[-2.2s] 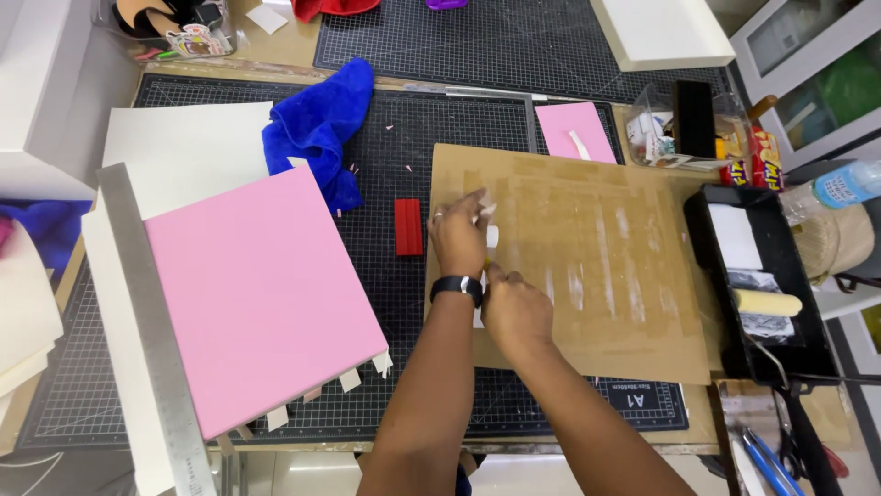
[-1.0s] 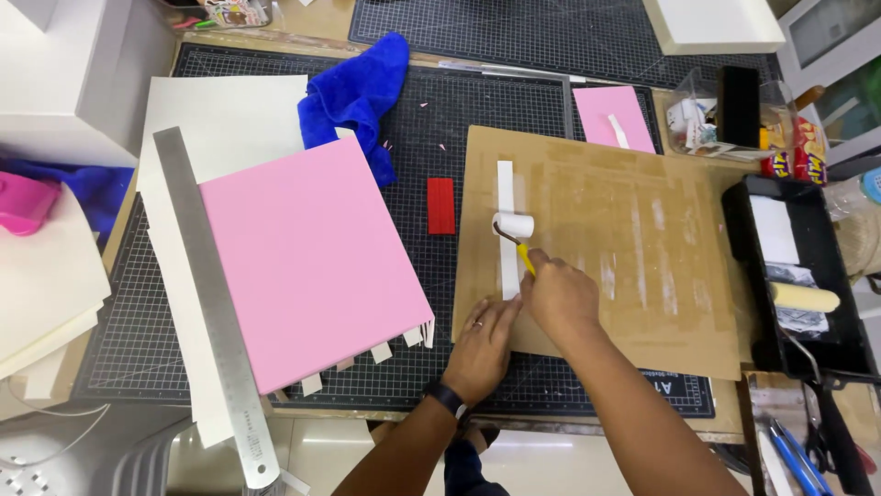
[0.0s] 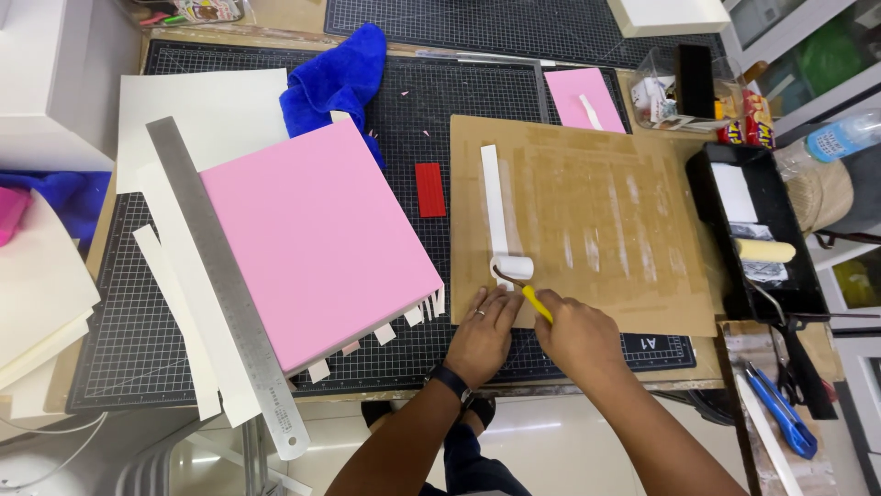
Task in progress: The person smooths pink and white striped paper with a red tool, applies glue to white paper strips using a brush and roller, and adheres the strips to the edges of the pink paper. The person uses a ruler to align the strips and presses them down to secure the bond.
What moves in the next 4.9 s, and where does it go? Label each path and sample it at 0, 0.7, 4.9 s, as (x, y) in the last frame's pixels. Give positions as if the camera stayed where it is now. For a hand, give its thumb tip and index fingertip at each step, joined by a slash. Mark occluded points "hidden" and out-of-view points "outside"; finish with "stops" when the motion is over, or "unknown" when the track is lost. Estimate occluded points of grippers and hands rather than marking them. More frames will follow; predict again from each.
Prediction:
small roller with yellow handle: (526, 289) (529, 286) (851, 271)
left hand: (510, 322)/(524, 290) (508, 323)/(523, 291) (490, 143)/(485, 139)
right hand: (542, 318)/(541, 299) (539, 306)/(538, 292) (780, 336)/(767, 327)

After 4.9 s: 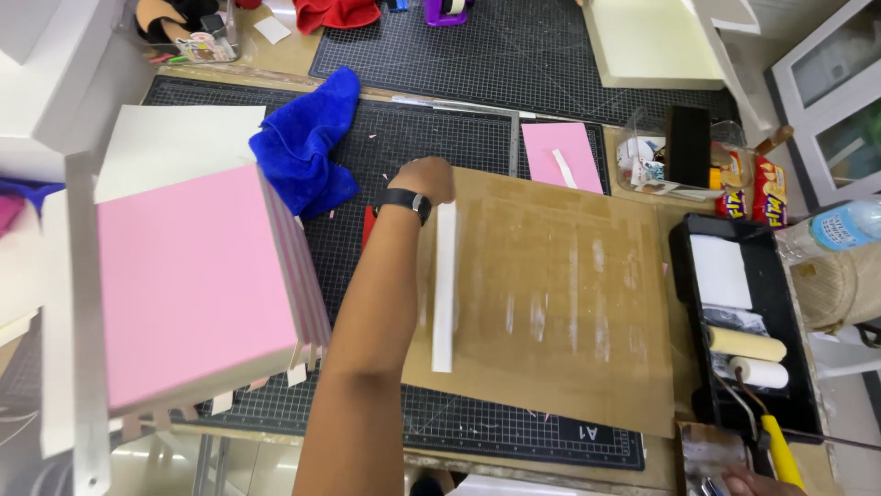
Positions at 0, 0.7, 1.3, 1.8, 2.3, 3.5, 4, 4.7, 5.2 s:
white paper strip: (445, 282) (593, 371) (508, 407) (291, 353) (72, 262) (113, 287) (109, 291) (112, 291) (119, 291)
small roller with yellow handle: (768, 420) outside outside hidden hidden hidden hidden hidden hidden
left hand: (448, 193)/(447, 187) (673, 370)/(691, 402) outside outside outside (64, 158)/(70, 119) (70, 163)/(75, 121) (85, 168)/(90, 131) (99, 171)/(104, 137)
right hand: (724, 472)/(713, 455) (574, 373)/(526, 413) (563, 419)/(547, 387) (500, 364)/(493, 338) (299, 402)/(297, 377) (171, 423)/(168, 437) (154, 428)/(153, 447) (141, 431)/(142, 451) (140, 431)/(137, 445)

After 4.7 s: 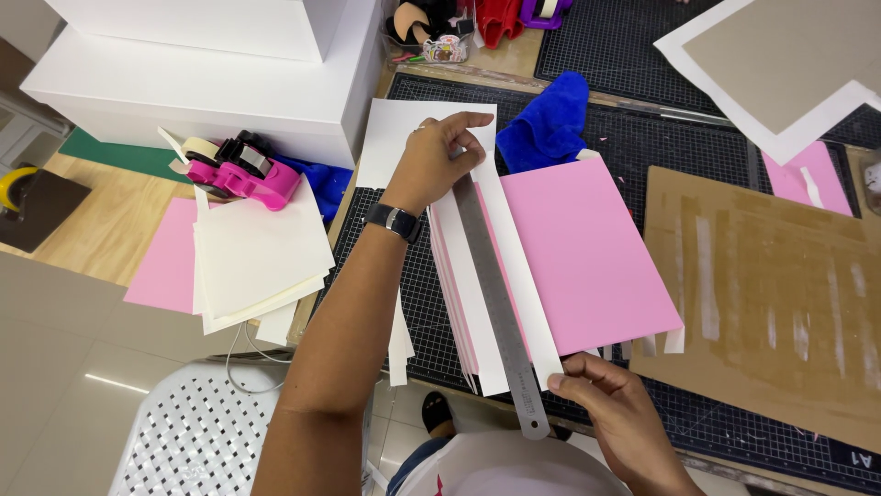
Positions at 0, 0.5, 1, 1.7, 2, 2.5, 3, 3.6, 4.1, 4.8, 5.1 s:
right hand: (553, 378)/(560, 394) (550, 378)/(548, 389) (549, 377)/(547, 389) (548, 378)/(546, 388) (549, 378)/(549, 390) (548, 378)/(551, 392) (548, 379)/(551, 392) (547, 377)/(552, 391) (547, 378)/(548, 389) stops

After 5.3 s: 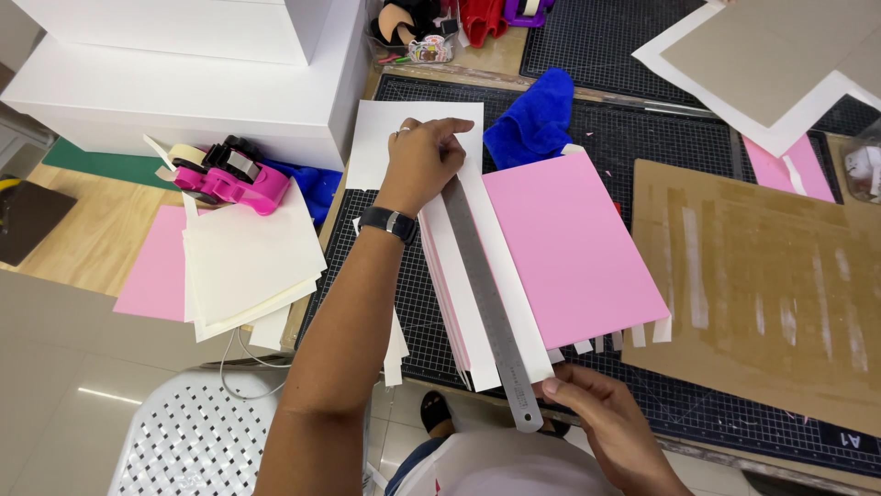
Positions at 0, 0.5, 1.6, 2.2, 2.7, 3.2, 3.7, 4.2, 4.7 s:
long steel ruler: (480, 278) (483, 287) (605, 214) (612, 362) stops
red plastic scraper: (617, 208) (617, 208) (617, 208) (619, 207) (629, 201) (544, 307) (473, 169) (475, 168) (497, 172)
left hand: (448, 154)/(472, 127) (410, 111)/(422, 66) (426, 245)/(409, 222) (446, 256)/(419, 211) (485, 256)/(440, 203) (469, 260)/(430, 214) (468, 260)/(424, 206) (468, 261)/(430, 209) (470, 264)/(442, 213)
right hand: (548, 382)/(532, 390) (523, 418)/(520, 430) (634, 363)/(626, 360) (613, 225)/(621, 217) (644, 205)/(645, 206) (582, 303)/(534, 276) (499, 174)/(477, 156) (503, 179)/(482, 161) (527, 182)/(506, 164)

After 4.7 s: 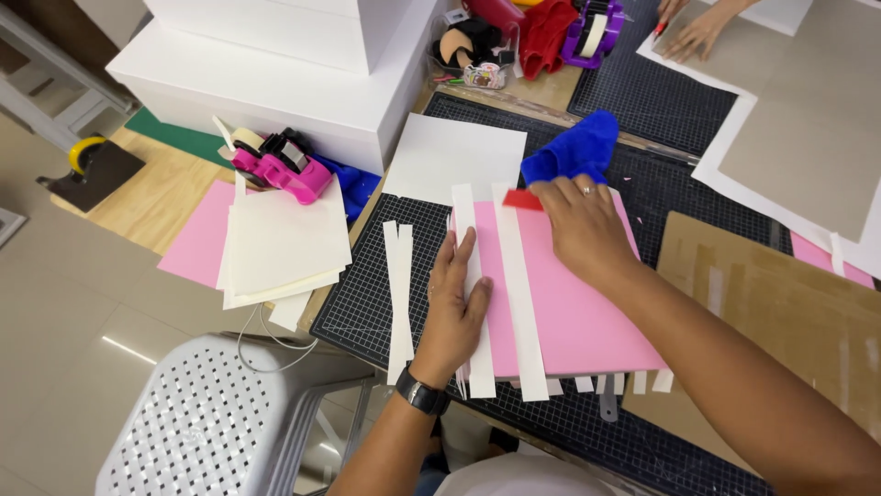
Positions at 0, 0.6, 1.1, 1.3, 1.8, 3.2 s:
red plastic scraper: (524, 200) (529, 238) (525, 339) (525, 316) (533, 339) (551, 358)
left hand: (484, 280)/(466, 228) (483, 282)/(476, 235) (484, 280)/(478, 237) (484, 280)/(476, 236) (483, 278)/(487, 240) (483, 278)/(492, 244)
right hand: (553, 213)/(535, 193) (557, 244)/(535, 226) (566, 345)/(533, 326) (566, 334)/(531, 314) (578, 361)/(545, 335) (587, 357)/(561, 345)

